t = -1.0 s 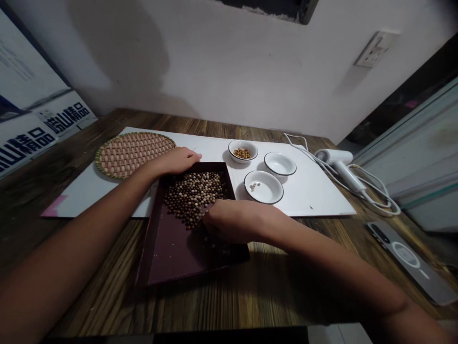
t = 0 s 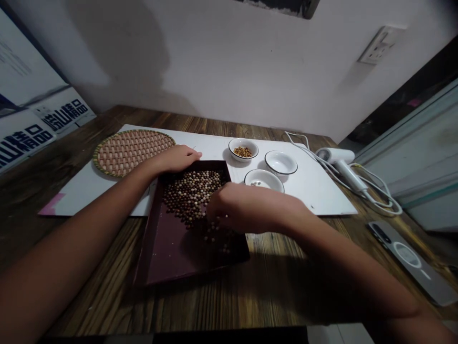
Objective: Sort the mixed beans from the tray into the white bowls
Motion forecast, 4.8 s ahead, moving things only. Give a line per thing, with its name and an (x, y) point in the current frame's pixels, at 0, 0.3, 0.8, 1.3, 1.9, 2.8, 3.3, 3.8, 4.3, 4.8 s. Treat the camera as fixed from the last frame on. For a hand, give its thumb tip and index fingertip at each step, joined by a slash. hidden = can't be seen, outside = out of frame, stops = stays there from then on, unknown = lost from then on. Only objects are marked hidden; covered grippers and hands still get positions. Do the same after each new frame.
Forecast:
pale round bean: hidden hidden (204, 225) (214, 212) (258, 187) hidden hidden hidden hidden hidden
pale round bean: hidden hidden hidden (202, 246) (202, 246) hidden hidden (206, 242) (257, 186) hidden
right hand: (229, 218)/(219, 228) (221, 227)/(214, 237) (217, 228)/(212, 239) (231, 212)/(227, 223) (261, 183)/(253, 178) (232, 252)/(223, 258) (231, 255)/(223, 256) (228, 253)/(223, 256) (263, 184)/(257, 184) (230, 224)/(224, 233)

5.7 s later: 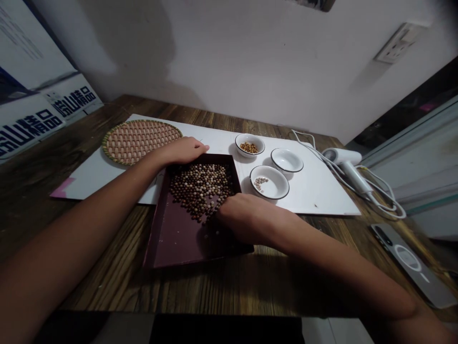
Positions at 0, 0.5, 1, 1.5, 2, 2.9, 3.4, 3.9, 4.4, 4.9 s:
pale round bean: hidden (215, 223) (241, 199) (259, 182) hidden hidden hidden hidden hidden hidden
pale round bean: hidden hidden hidden hidden hidden (216, 209) (258, 183) hidden hidden hidden
right hand: (229, 223)/(215, 223) (232, 234)/(224, 234) unknown

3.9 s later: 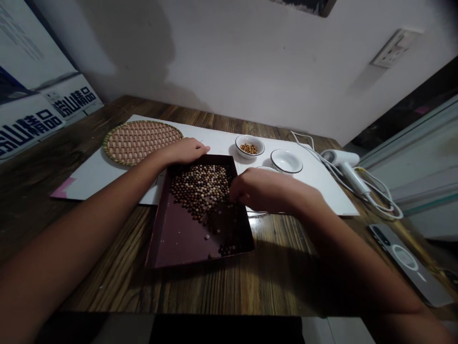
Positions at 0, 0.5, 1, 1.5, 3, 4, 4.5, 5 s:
right hand: (247, 196)/(241, 204) (232, 201)/(230, 208) (226, 210)/(221, 215) (223, 212)/(218, 218) (215, 235)/(204, 243) (221, 201)/(208, 210) (217, 204)/(208, 214) (214, 205)/(211, 215)

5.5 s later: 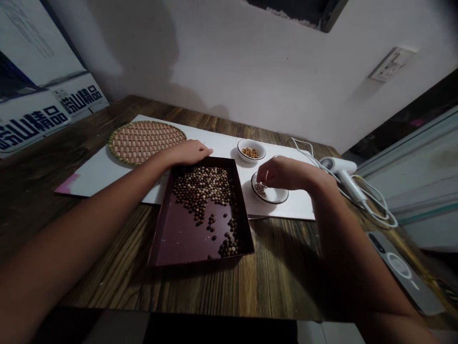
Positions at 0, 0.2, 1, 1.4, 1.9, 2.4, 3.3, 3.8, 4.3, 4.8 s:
pinch of pale beans: hidden hidden hidden hidden hidden hidden (209, 210) (259, 188) hidden hidden
right hand: (268, 183)/(259, 184) (262, 181)/(254, 181) (217, 198)/(211, 206) (239, 178)/(231, 178) (222, 196)/(215, 200) (222, 198)/(211, 204) (220, 211)/(211, 218) (268, 188)/(260, 190) (219, 188)/(207, 194) (217, 189)/(211, 193)

